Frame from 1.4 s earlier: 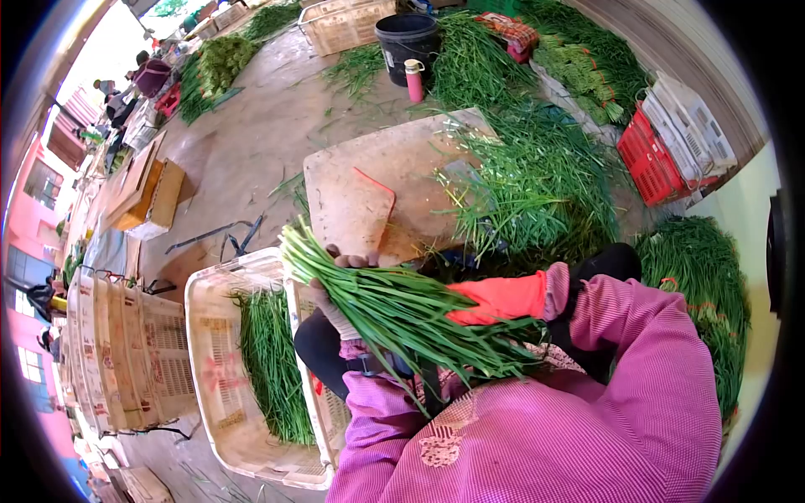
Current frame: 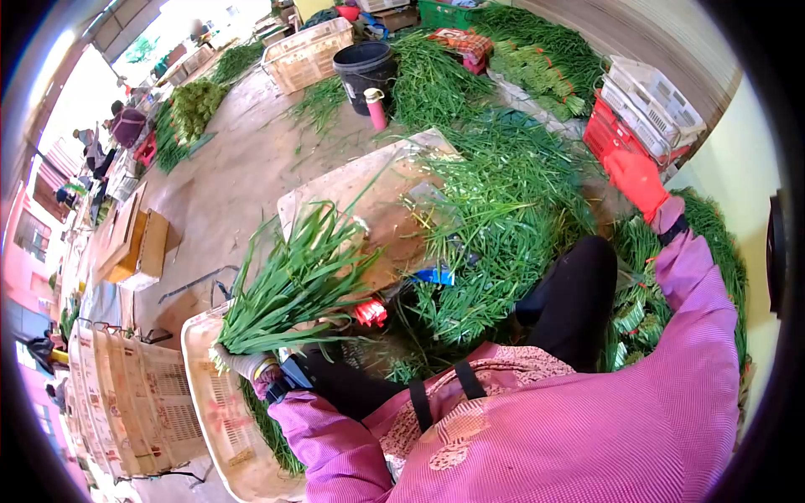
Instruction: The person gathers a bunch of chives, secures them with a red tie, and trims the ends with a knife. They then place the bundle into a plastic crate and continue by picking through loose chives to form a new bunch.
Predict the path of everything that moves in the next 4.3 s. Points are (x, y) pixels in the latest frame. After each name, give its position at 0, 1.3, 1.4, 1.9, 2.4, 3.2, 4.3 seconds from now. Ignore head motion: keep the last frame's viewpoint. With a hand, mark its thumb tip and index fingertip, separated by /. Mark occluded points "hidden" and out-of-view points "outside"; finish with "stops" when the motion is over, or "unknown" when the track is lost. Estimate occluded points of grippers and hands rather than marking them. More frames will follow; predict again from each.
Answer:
bunch of green chives: (287, 292) (329, 297) (328, 304) (333, 303) (345, 306) (338, 303) (343, 322)
left hand: (213, 340)/(225, 317) (241, 334)/(253, 309) (240, 340)/(252, 315) (239, 341)/(253, 314) (255, 330)/(270, 303) (243, 339)/(258, 309) (241, 342)/(254, 308)
right hand: (600, 165)/(603, 168) (489, 182)/(471, 208) (482, 192)/(459, 203) (483, 228)/(465, 244) (478, 237)/(443, 250) (508, 250)/(500, 252) (650, 47)/(633, 37)

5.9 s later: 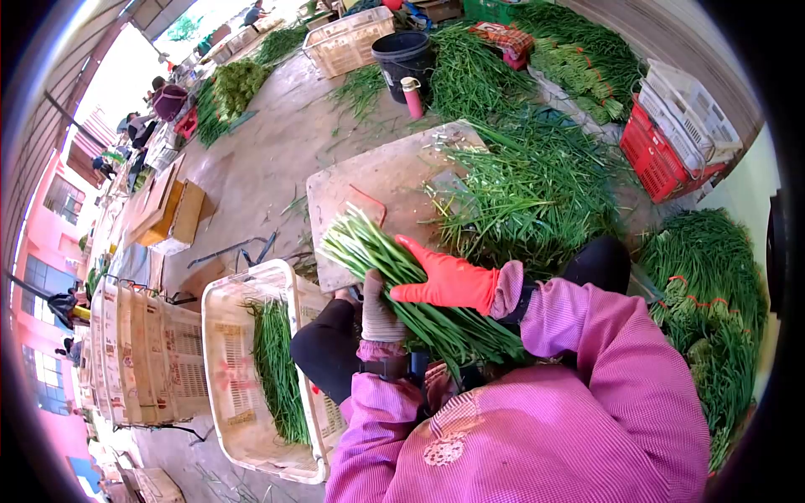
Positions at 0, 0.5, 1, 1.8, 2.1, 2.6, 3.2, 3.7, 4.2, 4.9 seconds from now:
bunch of green chives: (409, 287) (416, 280) (419, 278) (394, 318) (407, 330) (412, 306) (410, 305) (357, 316) (299, 318) (215, 190)
red tie strip: (382, 206) (382, 206) (382, 206) (382, 206) (382, 206) (382, 206) (382, 206) (382, 206) (382, 206) (396, 227)
left hand: (367, 270)/(391, 253) (373, 271)/(398, 254) (389, 268)/(409, 255) (360, 304)/(384, 277) (352, 306)/(393, 270) (364, 288)/(389, 264) (368, 286)/(402, 266) (307, 301)/(328, 278) (215, 311)/(229, 281) (187, 164)/(209, 140)
right hand: (398, 279)/(399, 240) (424, 262)/(419, 255) (415, 278)/(423, 250) (388, 300)/(382, 276) (402, 186)/(396, 170) (377, 272)/(388, 220) (400, 271)/(389, 226) (383, 323)/(379, 285) (408, 301)/(406, 298) (394, 217)/(398, 227)

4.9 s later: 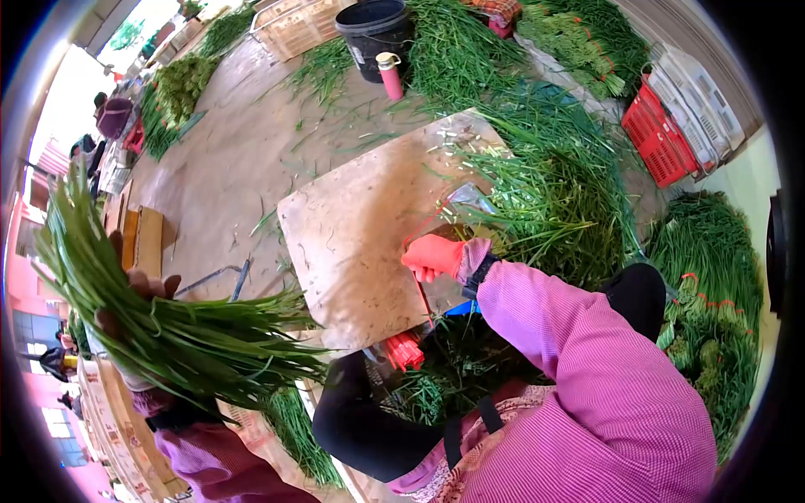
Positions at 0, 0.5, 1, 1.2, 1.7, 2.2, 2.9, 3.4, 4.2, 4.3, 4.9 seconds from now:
bunch of green chives: (157, 329) (252, 244) (310, 227) (356, 240) (363, 258) (356, 263) (351, 268) (350, 270) (356, 266) (359, 266) (370, 263)
red tie strip: (413, 270) (405, 242) (398, 227) (403, 239) (394, 221) (417, 249) stops
left hand: (98, 314)/(120, 236) (218, 222)/(259, 170) (324, 234)/(328, 207) (401, 236)/(390, 208) (419, 277)/(391, 216) (418, 264)/(397, 226) (416, 261)/(396, 227) (414, 260)/(396, 228) (418, 259)/(392, 224) (418, 260)/(391, 224) (423, 276)/(407, 248)
right hand: (406, 257)/(413, 268) (428, 208)/(428, 206) (417, 262)/(416, 272) (415, 268)/(412, 278) (423, 272)/(422, 284) (381, 188)/(391, 198) (378, 214)/(382, 211) (343, 229)/(319, 218) (423, 89)/(419, 70) (452, 113)/(451, 90) (421, 205)/(423, 197)

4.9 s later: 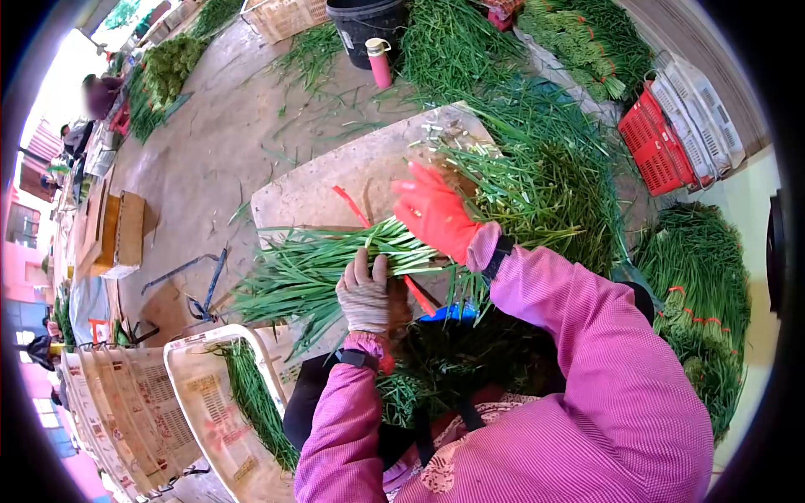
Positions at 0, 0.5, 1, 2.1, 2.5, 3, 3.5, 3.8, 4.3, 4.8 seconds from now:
cleaver knife: (456, 211) (456, 211) (456, 211) (456, 211) (469, 224) (457, 251) (525, 178) (445, 237) (443, 181) (494, 182)
left hand: (398, 279)/(381, 251) (392, 280)/(375, 246) (392, 280)/(378, 243) (390, 269)/(376, 231) (390, 268)/(370, 226) (385, 257)/(364, 221) (385, 260)/(365, 223) (384, 254)/(362, 220) (386, 263)/(368, 223) (399, 279)/(381, 246)
right hand: (397, 206)/(400, 197) (380, 235)/(382, 234) (487, 120)/(479, 127) (521, 132)/(535, 101) (501, 264)/(495, 228) (487, 288)/(489, 274) (544, 221)/(543, 213) (477, 270)/(476, 257) (476, 213)/(477, 203) (516, 229)/(520, 199)

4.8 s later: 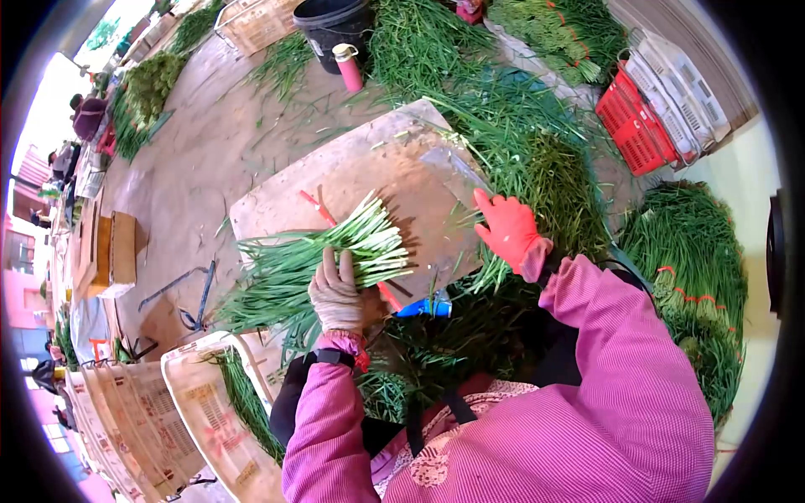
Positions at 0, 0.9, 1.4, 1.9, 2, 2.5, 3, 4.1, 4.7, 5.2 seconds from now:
right hand: (481, 221)/(482, 190) (364, 226)/(374, 221) (418, 170)/(420, 173) (390, 221)/(397, 220) (379, 237)/(388, 235) (446, 125)/(444, 127) (370, 237)/(382, 232) (493, 141)/(497, 141) (329, 236)/(332, 228) (339, 218)/(336, 221)

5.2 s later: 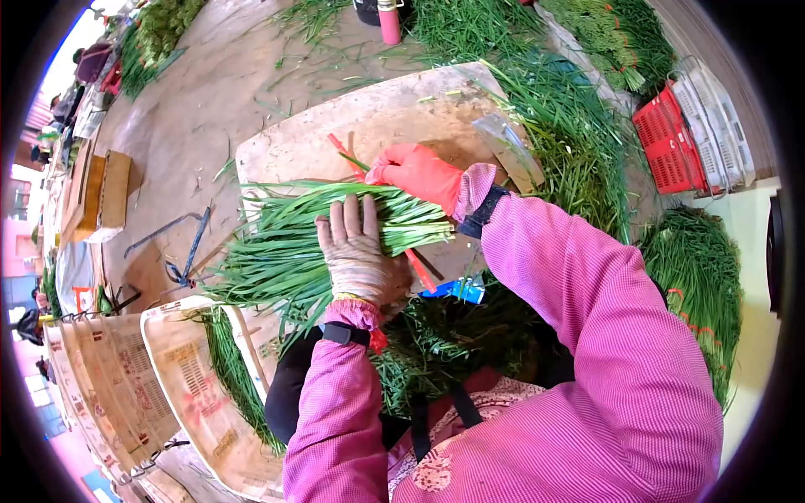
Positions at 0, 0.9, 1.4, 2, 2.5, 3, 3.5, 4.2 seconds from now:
left hand: (398, 247)/(368, 193) (395, 244)/(377, 191) (396, 244)/(375, 190) (397, 245)/(379, 195) (396, 241)/(373, 195) (397, 242)/(377, 202) (396, 243)/(369, 194) (390, 244)/(358, 176)
right hand: (376, 172)/(372, 175) (471, 136)/(467, 131) (411, 173)/(409, 167) (403, 182)/(411, 183) (394, 189)/(404, 188) (399, 195)/(402, 193) (558, 106)/(555, 102) (433, 161)/(431, 142)

